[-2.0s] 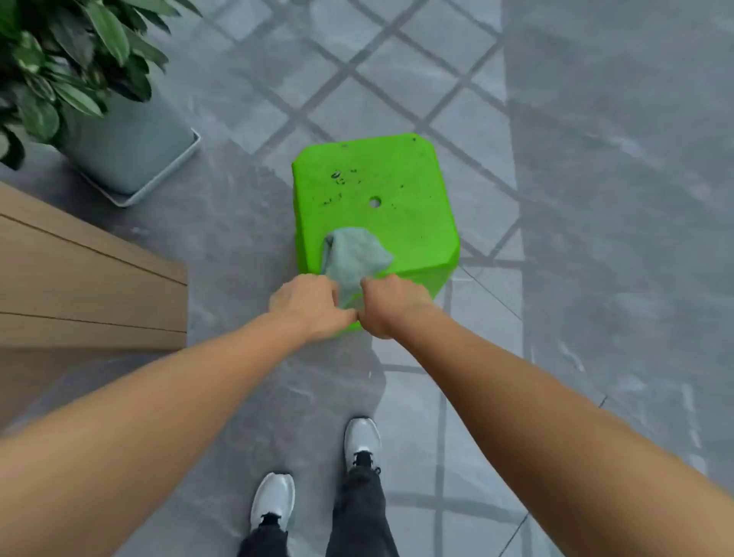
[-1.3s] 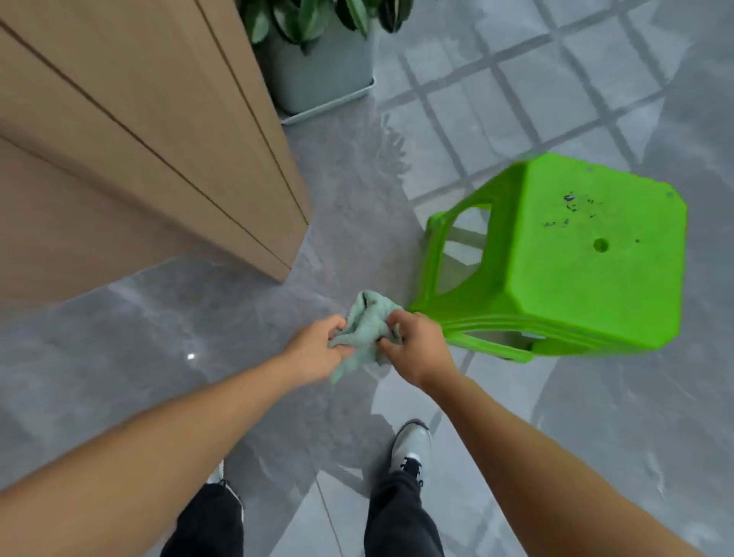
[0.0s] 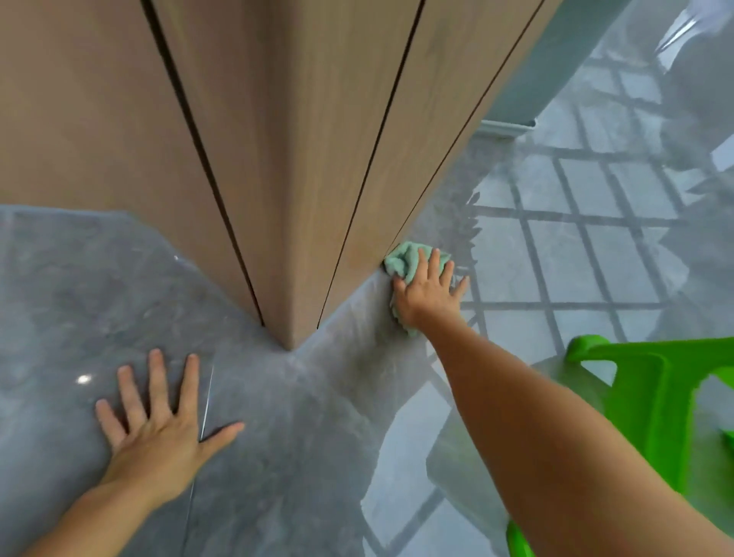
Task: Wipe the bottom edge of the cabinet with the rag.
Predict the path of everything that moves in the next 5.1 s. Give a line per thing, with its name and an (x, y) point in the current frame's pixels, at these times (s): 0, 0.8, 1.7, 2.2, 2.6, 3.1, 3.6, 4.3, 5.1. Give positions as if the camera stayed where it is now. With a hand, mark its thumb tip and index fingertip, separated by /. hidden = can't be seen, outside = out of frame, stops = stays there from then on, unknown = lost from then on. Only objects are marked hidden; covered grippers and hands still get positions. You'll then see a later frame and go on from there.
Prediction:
green and pink rag: (413, 273) (399, 273) (370, 352) (379, 315) (353, 357) (359, 353) (345, 368) (179, 343) (115, 289)
left hand: (242, 414)/(186, 365) (241, 411)/(175, 350) (209, 430)/(164, 370) (209, 469)/(142, 381) (209, 469)/(140, 376) (208, 466)/(142, 376) (206, 466)/(137, 374) (108, 440)/(27, 402) (102, 443)/(19, 404)
right hand: (397, 275)/(422, 253) (395, 308)/(413, 266) (329, 354)/(379, 311) (312, 342)/(382, 280) (337, 416)/(342, 317) (286, 356)/(363, 289) (258, 380)/(350, 303) (128, 401)/(118, 312) (38, 322)/(60, 252)

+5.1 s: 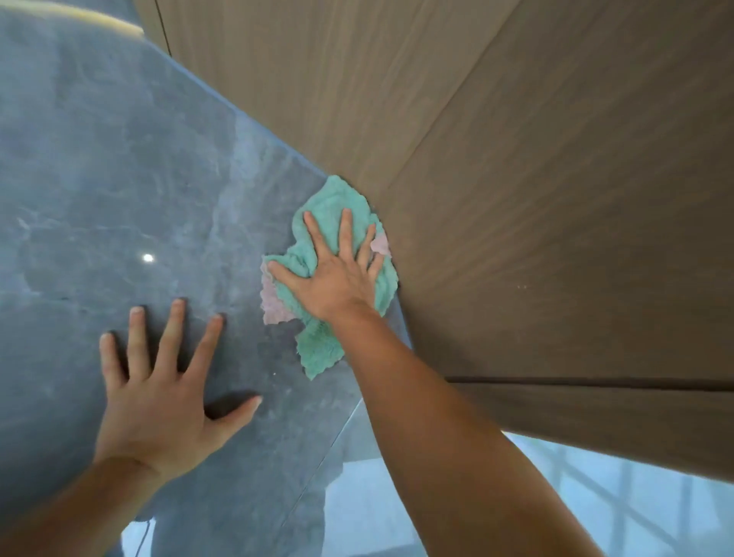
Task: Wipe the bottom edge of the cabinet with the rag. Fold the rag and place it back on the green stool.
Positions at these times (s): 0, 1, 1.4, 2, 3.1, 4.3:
green and pink rag: (330, 268) (406, 474) (545, 457) (394, 500) (426, 496) outside
left hand: (253, 397)/(213, 319) (305, 421)/(234, 356) (345, 427)/(266, 386) (341, 427)/(263, 384) (323, 449)/(267, 396) (573, 550)/(585, 534)
right hand: (269, 262)/(310, 212) (374, 506)/(378, 442) (511, 445)/(531, 400) (321, 544)/(355, 452) (388, 490)/(404, 428) outside

